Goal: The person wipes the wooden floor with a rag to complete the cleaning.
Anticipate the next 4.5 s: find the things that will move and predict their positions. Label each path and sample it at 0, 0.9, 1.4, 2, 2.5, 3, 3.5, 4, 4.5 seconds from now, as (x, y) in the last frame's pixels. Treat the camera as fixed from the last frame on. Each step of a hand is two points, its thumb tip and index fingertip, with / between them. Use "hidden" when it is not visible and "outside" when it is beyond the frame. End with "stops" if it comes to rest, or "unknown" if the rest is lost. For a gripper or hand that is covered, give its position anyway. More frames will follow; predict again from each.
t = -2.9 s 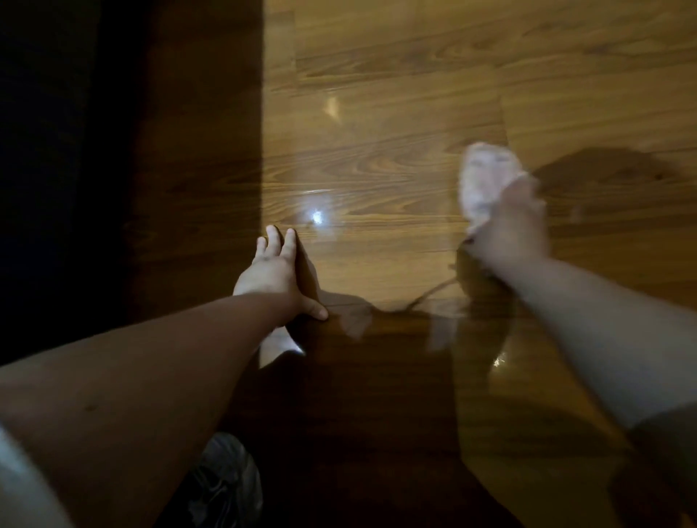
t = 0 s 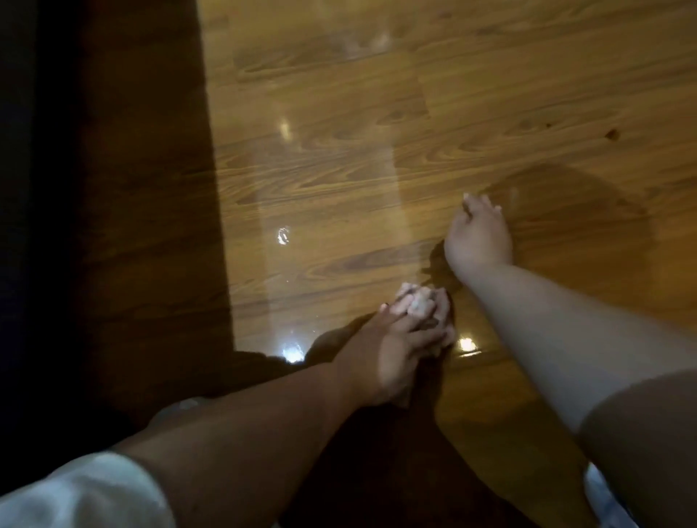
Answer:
pale pink rag: (423, 316) (405, 420) (556, 354) (571, 257) (510, 172) (400, 153) (371, 139) (364, 145) (376, 202)
left hand: (385, 281)/(383, 253) (321, 344)/(310, 271) (316, 318)/(305, 271) (325, 248)/(316, 204) (325, 208)/(315, 145) (322, 213)/(309, 144) (322, 211)/(309, 131) (323, 213)/(303, 132) (325, 205)/(301, 152)
right hand: (465, 208)/(467, 189) (375, 450)/(363, 400) (518, 361)/(527, 314) (534, 279)/(561, 247) (496, 189)/(524, 152) (412, 173)/(405, 130) (395, 145)/(397, 118) (362, 155)/(356, 144) (379, 199)/(384, 165)

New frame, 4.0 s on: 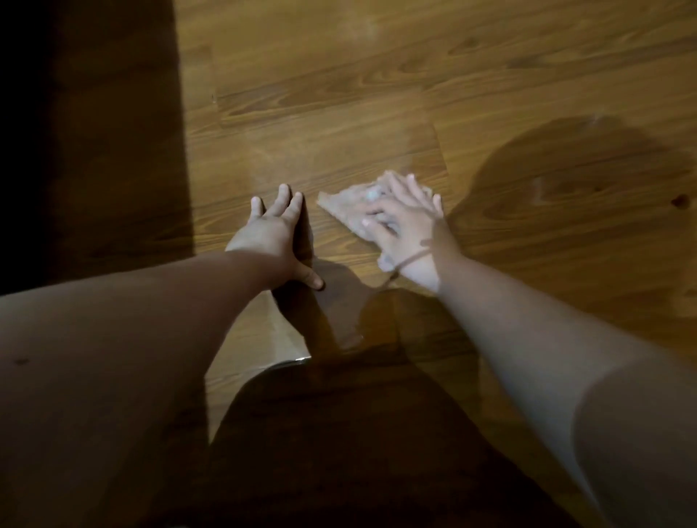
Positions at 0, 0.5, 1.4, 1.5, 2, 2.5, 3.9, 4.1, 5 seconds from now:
pale pink rag: (368, 209) (380, 294) (643, 421) outside outside (684, 414) hidden hidden (696, 130)
left hand: (318, 290)/(296, 189) (321, 280)/(293, 214) (363, 435)/(350, 376) (373, 438)/(351, 377) (462, 438)/(455, 378) (434, 367)/(428, 302) unknown
right hand: (365, 224)/(359, 206) (383, 293)/(391, 247) (591, 438)/(624, 379) (647, 435)/outside outside/(533, 503) (669, 440)/(660, 379) unknown

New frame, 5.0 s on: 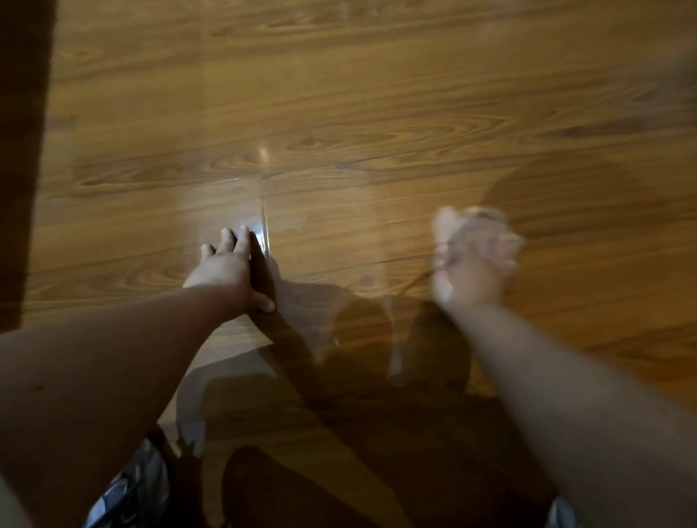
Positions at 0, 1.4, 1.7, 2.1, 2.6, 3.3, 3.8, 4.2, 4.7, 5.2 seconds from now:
pale pink rag: (476, 240) (316, 206) (515, 232) (406, 290) (366, 408) (424, 443) (430, 469) (654, 423) outside (603, 292)
left hand: (269, 310)/(242, 223) (270, 309)/(235, 227) (272, 306)/(242, 230) (281, 364)/(266, 278) (307, 415)/(294, 322) (334, 448)/(319, 354) (354, 461)/(341, 370) (388, 436)/(367, 365) (425, 350)/(407, 285) (420, 342)/(405, 263)
right hand: (445, 247)/(460, 227) (318, 228)/(297, 197) (477, 250)/(500, 223) (415, 317)/(401, 281) (378, 458)/(335, 421) (449, 485)/(403, 437) (436, 516)/(392, 464) (606, 431)/(629, 409) (673, 377)/(671, 348) (599, 316)/(589, 278)

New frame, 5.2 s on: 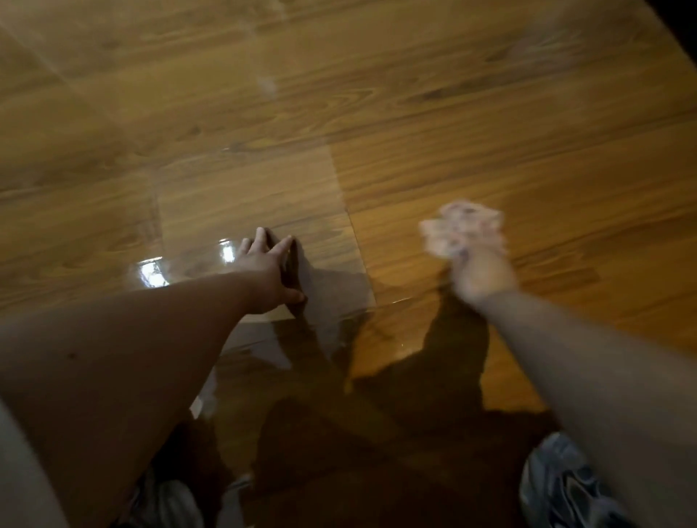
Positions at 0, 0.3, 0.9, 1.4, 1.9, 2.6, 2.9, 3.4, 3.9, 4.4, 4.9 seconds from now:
pale pink rag: (463, 231) (414, 228) (361, 174) (376, 138) (411, 135) (301, 176) (294, 172) (67, 214) (71, 201) (327, 226) (402, 308)
left hand: (304, 296)/(287, 229) (305, 265)/(287, 202) (306, 253)/(299, 175) (305, 254)/(286, 174) (307, 254)/(287, 174) (307, 187)/(279, 136) (308, 205)/(319, 159) (115, 206)/(89, 200) (116, 204)/(100, 187) (292, 223)/(311, 183) (275, 300)/(286, 244)
right hand: (461, 252)/(453, 220) (399, 257)/(391, 226) (356, 198)/(343, 168) (366, 164)/(369, 126) (390, 155)/(404, 125) (320, 173)/(309, 146) (366, 166)/(367, 130) (293, 195)/(281, 168) (315, 205)/(302, 177) (340, 214)/(348, 187) (422, 330)/(418, 317)

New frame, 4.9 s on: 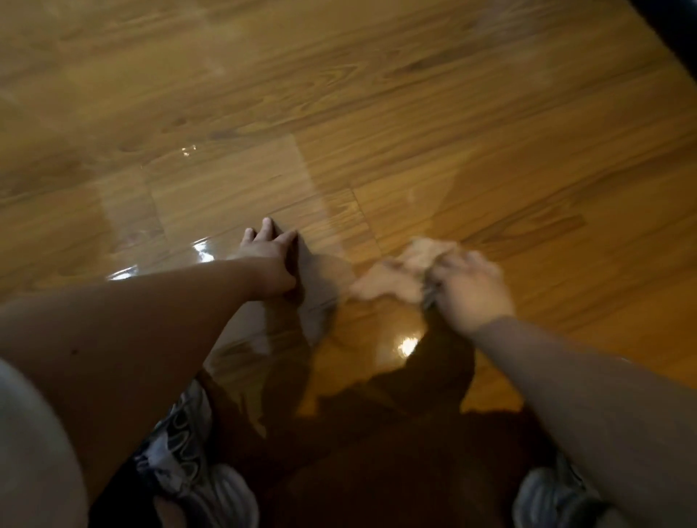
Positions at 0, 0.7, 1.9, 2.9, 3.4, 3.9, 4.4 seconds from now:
pale pink rag: (414, 272) (510, 315) (607, 261) (469, 241) (431, 193) (421, 109) (479, 50)
left hand: (290, 281)/(292, 225) (300, 320)/(302, 259) (382, 253)/(368, 203) (387, 231)/(371, 186) (382, 185)/(356, 128) (379, 184)/(347, 117) (371, 144)/(331, 109)
right hand: (436, 289)/(430, 278) (500, 345)/(510, 315) (575, 278)/(594, 267) (482, 259)/(459, 246) (441, 208)/(421, 199) (422, 138)/(410, 112) (462, 69)/(456, 55)

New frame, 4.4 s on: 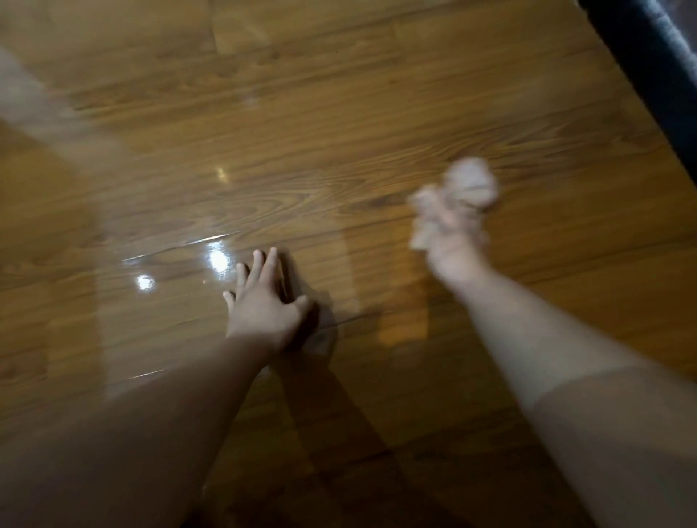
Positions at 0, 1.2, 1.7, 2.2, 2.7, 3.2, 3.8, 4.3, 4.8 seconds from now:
pale pink rag: (457, 201) (342, 182) (427, 261) (596, 262) (559, 235) (461, 164) (530, 171) (549, 267) (576, 367)
left hand: (308, 295)/(270, 245) (354, 202)/(362, 173) (377, 210)/(382, 166) (326, 250)/(309, 193) (326, 253)/(319, 187) (321, 260)/(298, 180) (315, 252)/(292, 174) (323, 286)/(307, 234) (341, 413)/(331, 338)
right hand: (432, 222)/(432, 198) (485, 214)/(483, 193) (447, 213)/(457, 194) (581, 252)/(621, 241) (529, 240)/(546, 209) (440, 179)/(439, 145) (492, 175)/(516, 148) (507, 271)/(534, 239) (542, 389)/(556, 345)

